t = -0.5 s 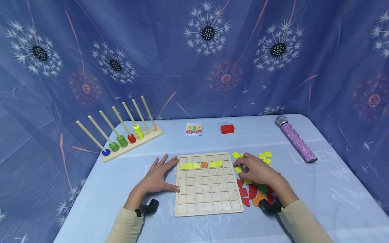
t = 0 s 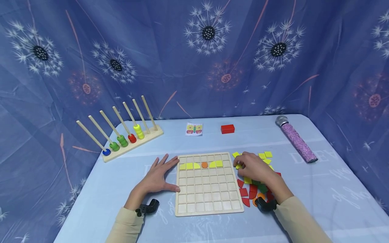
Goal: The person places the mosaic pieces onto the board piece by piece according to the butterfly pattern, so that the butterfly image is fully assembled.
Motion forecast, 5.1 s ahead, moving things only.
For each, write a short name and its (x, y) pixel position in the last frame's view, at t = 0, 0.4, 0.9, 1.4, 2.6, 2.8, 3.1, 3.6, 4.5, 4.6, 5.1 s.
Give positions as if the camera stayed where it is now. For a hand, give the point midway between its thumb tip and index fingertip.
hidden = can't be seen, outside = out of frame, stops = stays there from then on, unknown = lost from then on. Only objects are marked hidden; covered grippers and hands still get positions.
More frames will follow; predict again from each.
yellow quarter-circle tile: (238, 166) (230, 163) (226, 163) stops
yellow square tile: (236, 155) (236, 155) (236, 155) (236, 156) (222, 159) (211, 163) (198, 170) (185, 174) stops
right hand: (236, 171) (229, 167) (225, 166) (237, 157) (223, 161) (212, 165) (199, 172) (185, 176) (183, 175) (184, 175) (195, 174)

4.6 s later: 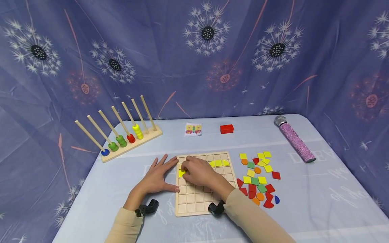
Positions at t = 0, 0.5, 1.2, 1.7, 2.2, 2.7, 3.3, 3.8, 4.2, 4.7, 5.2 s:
orange round tile: (244, 162) (244, 162) (244, 162) (244, 161) (242, 162) (242, 162) (233, 162) (216, 165) (201, 169) (191, 172) (189, 173)
right hand: (183, 175) (195, 174) (233, 164) (243, 164) (242, 164) (243, 163) (232, 165) (215, 167) (200, 172) (190, 175) (188, 175)

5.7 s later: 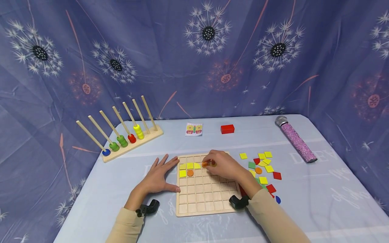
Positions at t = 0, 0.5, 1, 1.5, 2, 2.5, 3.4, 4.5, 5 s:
yellow square tile: (243, 156) (243, 156) (243, 157) (232, 159) (213, 166) (198, 171) stops
right hand: (205, 167) (234, 158) (242, 158) (231, 160) (211, 168) (197, 172) (202, 171) (249, 167) (256, 170)

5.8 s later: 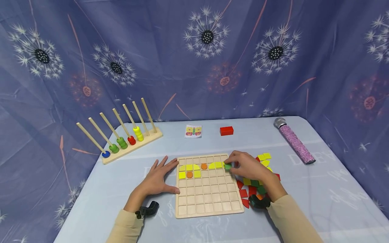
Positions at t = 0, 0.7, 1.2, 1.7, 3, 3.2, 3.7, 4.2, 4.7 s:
green square tile: (227, 167) (209, 172) (204, 173) stops
right hand: (227, 168) (208, 174) (204, 176) (205, 174) (258, 162) (264, 163) (265, 159) (260, 158) (259, 155)

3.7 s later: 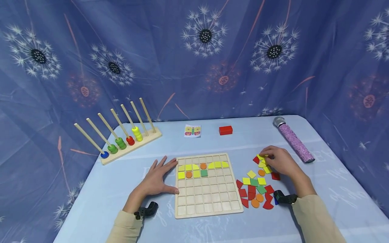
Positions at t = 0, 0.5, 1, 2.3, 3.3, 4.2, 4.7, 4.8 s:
yellow square tile: (260, 157) (258, 155) (256, 153) (216, 170) (212, 173) stops
right hand: (264, 158) (260, 157) (259, 155) (217, 172) (216, 172) (259, 170) (260, 175) (260, 174)

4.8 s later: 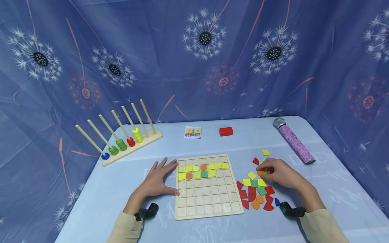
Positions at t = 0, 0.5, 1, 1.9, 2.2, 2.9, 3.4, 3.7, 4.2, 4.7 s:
orange round tile: (261, 173) (246, 171) (229, 171) (220, 173) stops
right hand: (260, 176) (245, 174) (228, 174) (218, 176) (222, 173) (254, 164) (262, 169) (266, 165) stops

